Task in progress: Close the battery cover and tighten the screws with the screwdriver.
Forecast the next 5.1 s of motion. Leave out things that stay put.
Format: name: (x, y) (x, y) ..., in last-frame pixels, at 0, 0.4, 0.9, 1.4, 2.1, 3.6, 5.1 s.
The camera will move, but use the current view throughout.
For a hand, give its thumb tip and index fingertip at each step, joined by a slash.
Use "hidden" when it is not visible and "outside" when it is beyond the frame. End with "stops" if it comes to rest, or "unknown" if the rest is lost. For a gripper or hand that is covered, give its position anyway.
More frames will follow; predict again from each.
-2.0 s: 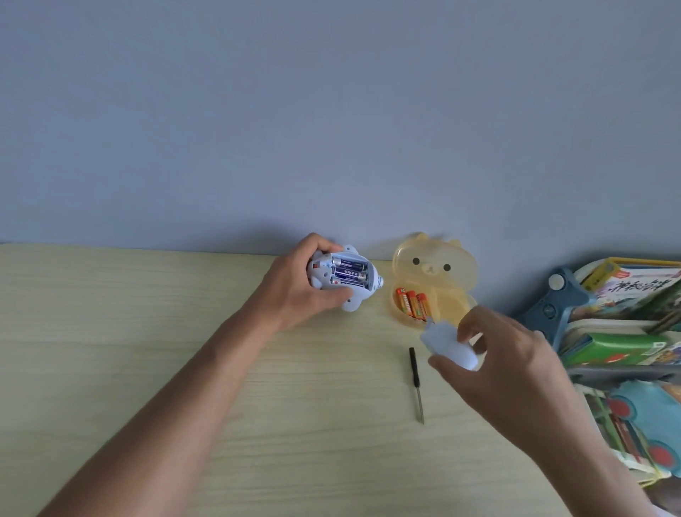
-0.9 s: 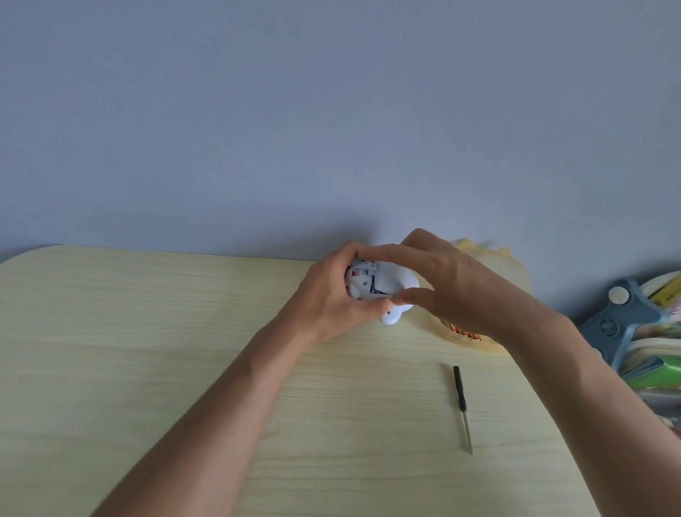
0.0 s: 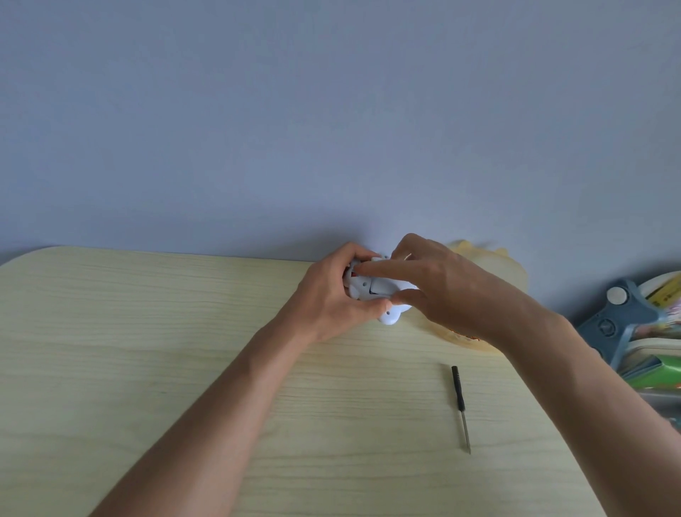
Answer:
small black-handled screwdriver: (461, 407) (461, 407) (461, 407) (461, 407) (452, 340) (369, 244) (373, 248)
right hand: (392, 296)/(356, 270) (401, 297)/(382, 264) (421, 319)/(386, 275) (440, 307)/(437, 297) (452, 320)/(447, 329) (372, 228)/(362, 212) (378, 228)/(369, 226)

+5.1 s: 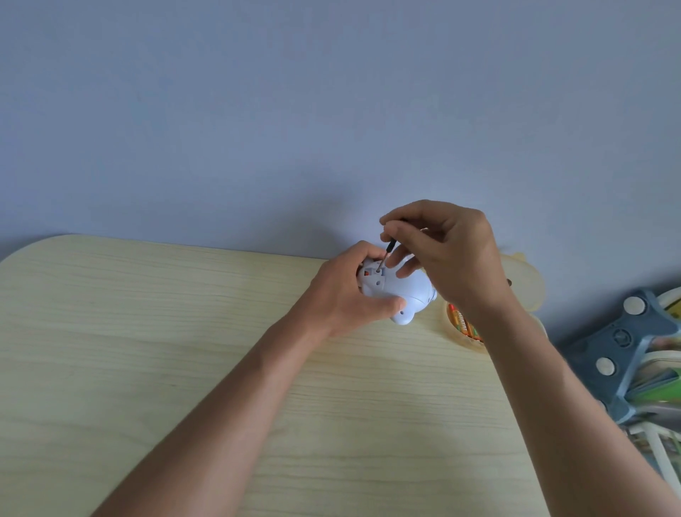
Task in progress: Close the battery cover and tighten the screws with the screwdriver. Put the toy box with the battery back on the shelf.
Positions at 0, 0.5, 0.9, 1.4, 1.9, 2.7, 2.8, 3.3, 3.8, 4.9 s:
pale blue animal toy: (397, 288) (396, 287) (395, 287) (394, 293) (399, 309) (400, 286) (402, 286) (403, 284) (401, 276) (401, 276)
small black-handled screwdriver: (389, 248) (391, 248) (388, 246) (387, 241) (360, 287) (476, 317) (497, 345) (503, 397) stops
yellow bear-face box with batteries: (500, 305) (500, 305) (500, 305) (500, 305) (500, 305) (500, 305) (500, 305) (500, 305) (501, 309) (511, 335)
left hand: (402, 301)/(392, 265) (399, 301)/(388, 268) (400, 300)/(385, 269) (399, 300)/(390, 264) (401, 306)/(397, 281) (406, 305)/(398, 264) (407, 306)/(399, 262) (407, 297)/(396, 256) (479, 358)/(478, 243) (481, 348)/(486, 323)
right hand: (396, 228)/(387, 225) (391, 234)/(398, 230) (388, 230)/(397, 236) (385, 243)/(396, 245) (390, 271)/(362, 258) (476, 324)/(473, 321) (500, 352)/(495, 342) (514, 408)/(510, 399) (518, 367)/(554, 281) (540, 351)/(556, 343)

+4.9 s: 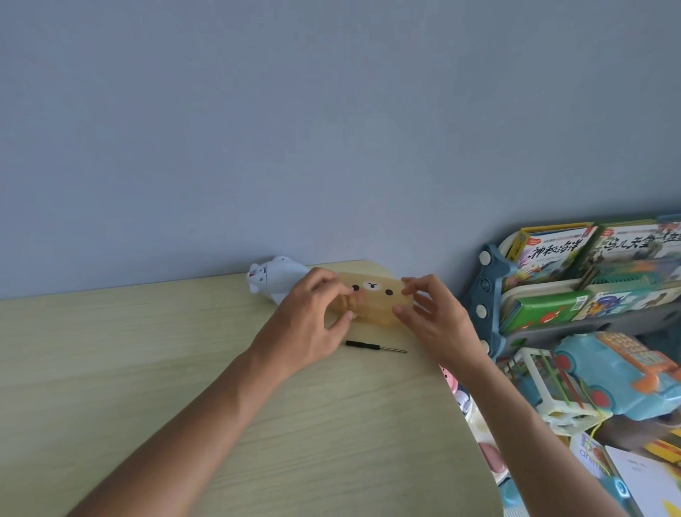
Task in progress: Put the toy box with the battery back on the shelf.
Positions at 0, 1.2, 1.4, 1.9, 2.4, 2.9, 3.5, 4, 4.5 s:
yellow bear-face box with batteries: (372, 300) (373, 297) (371, 298) (428, 230) hidden hidden hidden hidden hidden
left hand: (349, 315)/(351, 294) (373, 319)/(329, 267) (370, 315)/(327, 271) (435, 264)/(379, 216) unknown
right hand: (393, 306)/(403, 297) (421, 306)/(415, 276) (379, 324)/(407, 282) (441, 245)/(472, 213) unknown

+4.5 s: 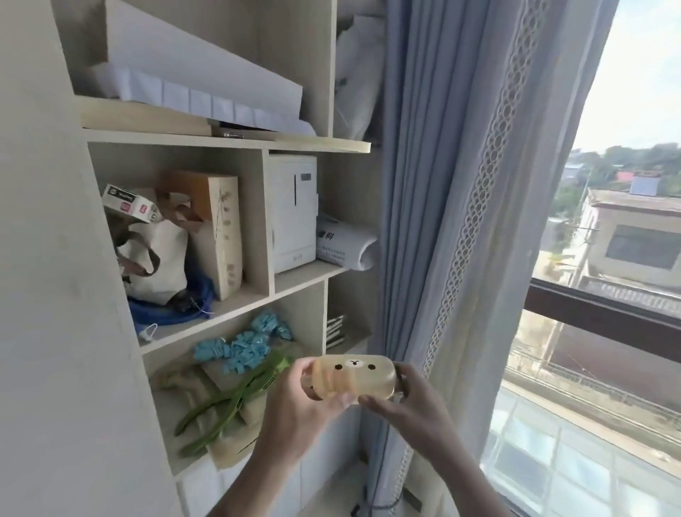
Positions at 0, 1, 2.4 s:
yellow bear-face box with batteries: (352, 377) (311, 256) (310, 262)
left hand: (356, 399)/(327, 368) (315, 261)/(309, 264) (309, 267)/(296, 259)
right hand: (359, 404)/(380, 371) (315, 264)/(314, 257) (314, 265)/(309, 245)

